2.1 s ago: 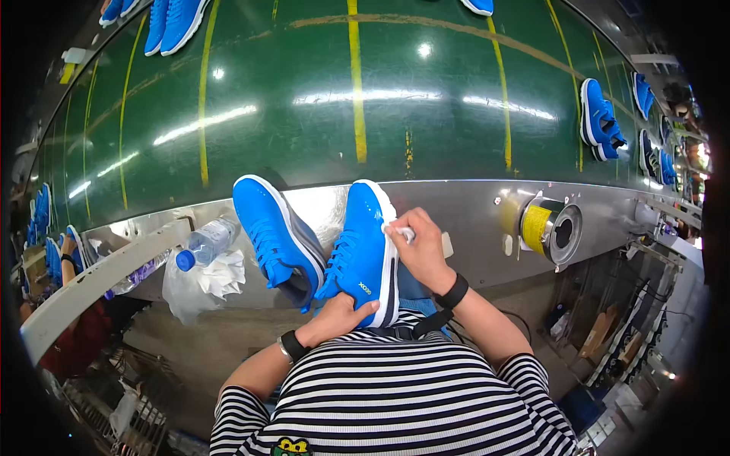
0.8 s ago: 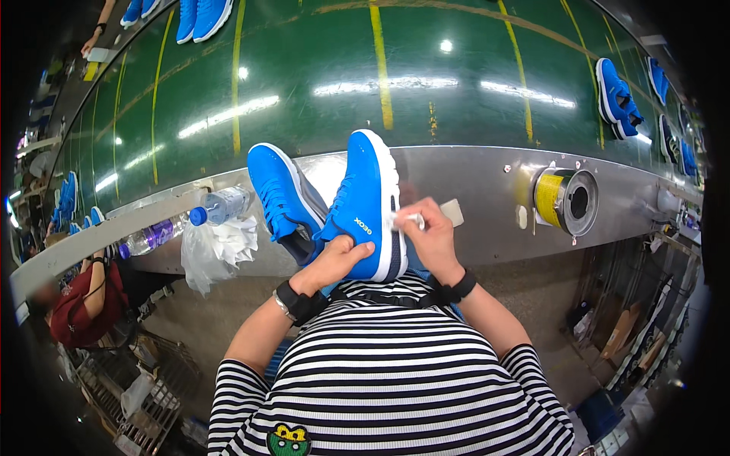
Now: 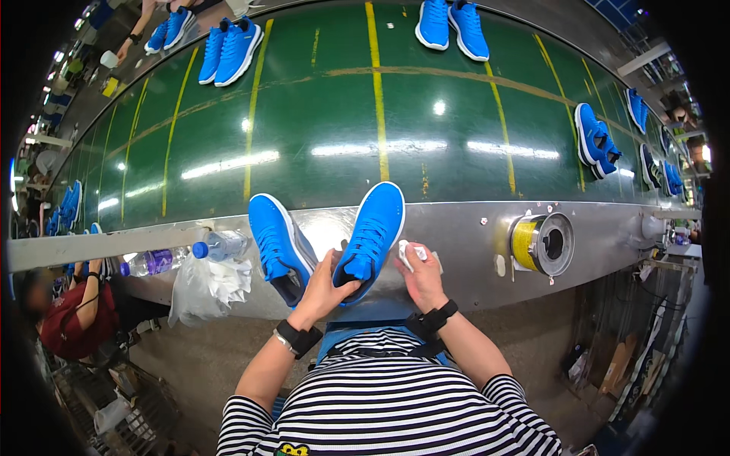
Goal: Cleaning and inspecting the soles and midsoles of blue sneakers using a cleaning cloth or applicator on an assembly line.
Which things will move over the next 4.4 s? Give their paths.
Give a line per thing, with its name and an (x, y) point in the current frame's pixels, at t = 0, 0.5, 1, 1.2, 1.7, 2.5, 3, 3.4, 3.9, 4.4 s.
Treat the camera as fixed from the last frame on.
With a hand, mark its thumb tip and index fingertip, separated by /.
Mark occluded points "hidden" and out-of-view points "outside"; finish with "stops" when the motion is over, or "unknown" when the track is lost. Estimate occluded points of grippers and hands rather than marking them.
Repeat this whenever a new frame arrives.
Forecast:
blue sneaker with white sole: (371, 239) (365, 260) (361, 261) (363, 262) (366, 253) (356, 247) (355, 244) (355, 245) (355, 240) (351, 230)
white cleaning cloth: (411, 254) (421, 247) (406, 258) (407, 244) (389, 241) (377, 244) (377, 239) (381, 228) (390, 222) (390, 252)
left hand: (350, 283)/(332, 250) (336, 297)/(342, 286) (341, 302)/(347, 290) (346, 303)/(351, 289) (372, 264)/(331, 223) (359, 276)/(328, 228) (361, 276)/(330, 227) (358, 272)/(330, 224) (361, 263)/(330, 217) (371, 264)/(336, 229)
right hand: (409, 246)/(406, 244) (422, 241)/(417, 240) (404, 250)/(399, 248) (402, 241)/(400, 238) (382, 239)/(385, 235) (377, 242)/(375, 240) (374, 237)/(373, 235) (382, 223)/(381, 217) (387, 220)/(386, 217) (392, 242)/(388, 240)

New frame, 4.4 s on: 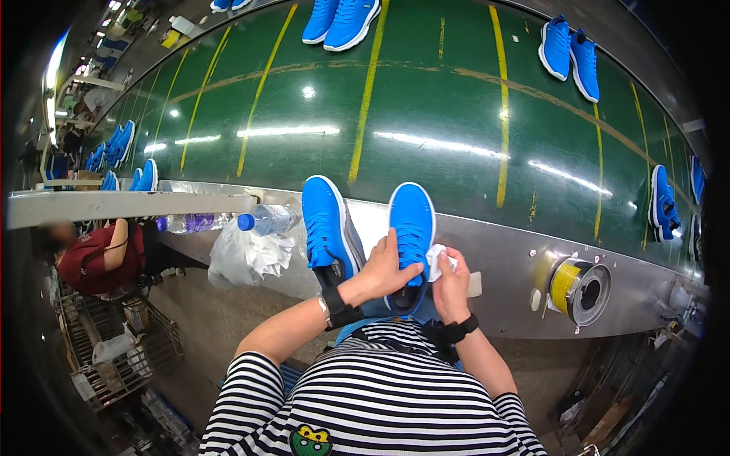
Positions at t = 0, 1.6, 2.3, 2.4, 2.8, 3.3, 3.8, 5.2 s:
blue sneaker with white sole: (411, 239) (452, 255) (437, 261) (428, 253) (399, 252) stops
blue sneaker with white sole: (330, 231) (330, 231) (332, 228) (328, 232) (315, 240) (323, 240) (333, 242) (340, 279)
white cleaning cloth: (438, 261) (426, 312) (426, 266) (401, 256) (396, 235) (403, 287) (375, 306) (328, 251)
left hand: (417, 269)/(389, 225) (421, 263)/(421, 245) (356, 289)/(345, 267) (346, 292)/(335, 271) (320, 301)/(313, 279) (322, 299)/(319, 279) (312, 276)/(302, 256) (321, 280)/(331, 265)
right hand: (443, 253)/(439, 249) (433, 307)/(431, 305) (422, 266)/(421, 263) (401, 259)/(399, 255) (411, 247)/(411, 244) (402, 286)/(404, 283) (383, 302)/(383, 298) (328, 249)/(330, 246)

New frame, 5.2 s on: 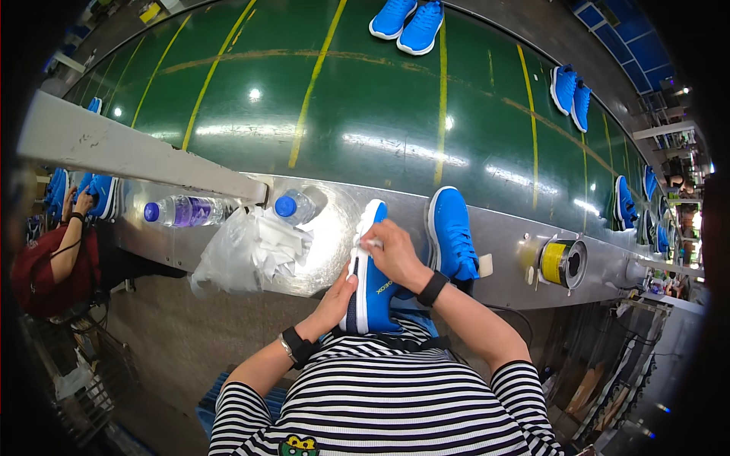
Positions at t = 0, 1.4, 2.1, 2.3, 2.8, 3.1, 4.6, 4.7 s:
blue sneaker with white sole: (372, 274) (385, 217) (390, 199) (394, 202) (390, 206) (385, 207) (402, 277) (403, 278)
white cleaning cloth: (367, 244) (403, 289) (457, 255) (453, 243) (470, 238) (525, 247) stops
small oval off-white eraser: (530, 275) (530, 275) (530, 275) (530, 275) (530, 275) (530, 275) (488, 291) (467, 295)
left hand: (353, 277)/(353, 262) (361, 210)/(375, 207) (365, 195)/(390, 194) (373, 198)/(395, 197) (377, 204)/(388, 201) (373, 211)/(379, 204) (402, 280)/(392, 270) (406, 283)/(390, 269)
right hand: (367, 241)/(369, 239) (415, 291)/(408, 289) (448, 258)/(451, 256) (449, 246)/(451, 243) (474, 237)/(479, 233) (522, 245)/(524, 239) (483, 289)/(483, 283) (460, 295)/(462, 286)

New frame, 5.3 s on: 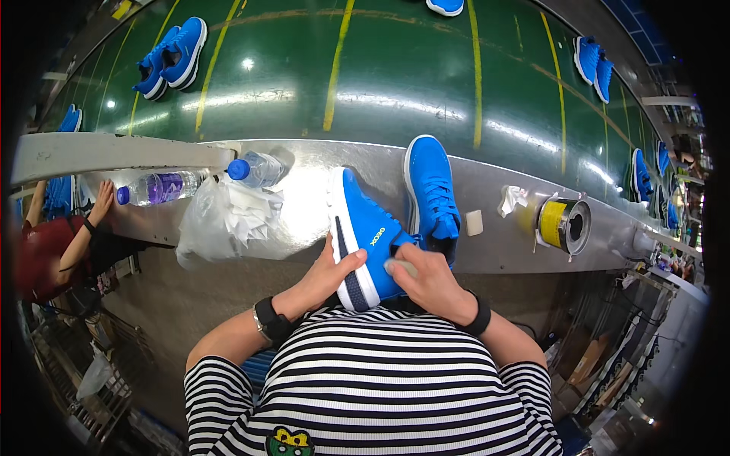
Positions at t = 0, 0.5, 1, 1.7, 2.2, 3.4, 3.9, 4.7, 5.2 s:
small oval off-white eraser: (400, 268) (395, 262) (412, 282) (405, 278) (410, 285) (434, 262) hidden hidden hidden
right hand: (389, 266)/(398, 263) (389, 263)/(397, 262) (399, 279)/(407, 279) (396, 278)/(404, 277) (397, 283)/(405, 281) (422, 261)/(423, 265) (372, 285)/(382, 286) (372, 296)/(387, 298) (392, 300)/(403, 302)

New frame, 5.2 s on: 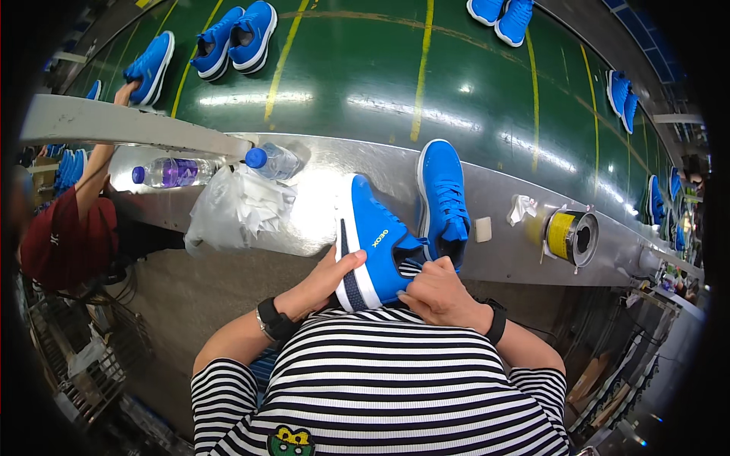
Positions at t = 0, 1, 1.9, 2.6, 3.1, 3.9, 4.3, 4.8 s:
blue sneaker with white sole: (443, 202) (443, 202) (443, 202) (443, 202) (443, 202) (443, 202) (452, 201) (457, 192)
blue sneaker with white sole: (371, 243) (372, 193) (369, 150) (366, 150) (376, 155) (383, 178) (390, 186) (393, 184)
small oval off-white eraser: hidden (445, 224) (427, 210) (452, 207) (463, 212) (492, 237) (500, 245) (500, 245)
left hand: (364, 251)/(366, 240) (352, 191)/(368, 185) (382, 195)/(359, 159) (359, 166)/(365, 150) (361, 161)/(380, 152) (353, 177)/(392, 178) (382, 231)/(374, 205) (377, 243)/(366, 211)
right hand: (399, 298)/(410, 300) (440, 216)/(437, 228) (424, 204)/(429, 216) (455, 197)/(450, 213) (471, 203)/(463, 210) (499, 239)/(511, 233) (437, 244)/(458, 220) (404, 268)/(396, 242)

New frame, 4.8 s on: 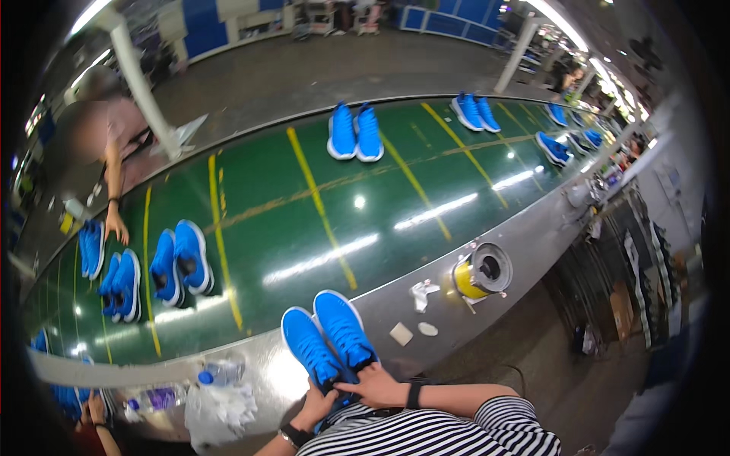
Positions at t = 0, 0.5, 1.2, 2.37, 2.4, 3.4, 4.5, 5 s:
blue sneaker with white sole: (346, 331) (455, 168) (484, 170) stops
blue sneaker with white sole: (311, 348) (427, 184) (461, 175) stops
blue sneaker with white sole: (167, 268) (167, 268) (179, 280) (313, 348) (310, 350) (308, 363) (297, 362) (296, 359)
blue sneaker with white sole: (194, 258) (194, 258) (209, 272) (355, 337) (356, 338) (362, 340) (366, 337) (358, 333)
left hand: (334, 392)/(313, 373) (308, 324)/(291, 309) (219, 297)/(202, 281) (311, 380)/(294, 364) (308, 382)/(298, 366) (302, 385)/(302, 374) (284, 394)/(263, 365) (285, 401)/(266, 371)
right hand: (360, 398)/(340, 385) (454, 221)/(448, 201) (478, 209)/(472, 193) (363, 357)/(361, 333) (366, 356)/(362, 336) (371, 355)/(362, 348) (386, 364)/(373, 330) (380, 366)/(367, 338)

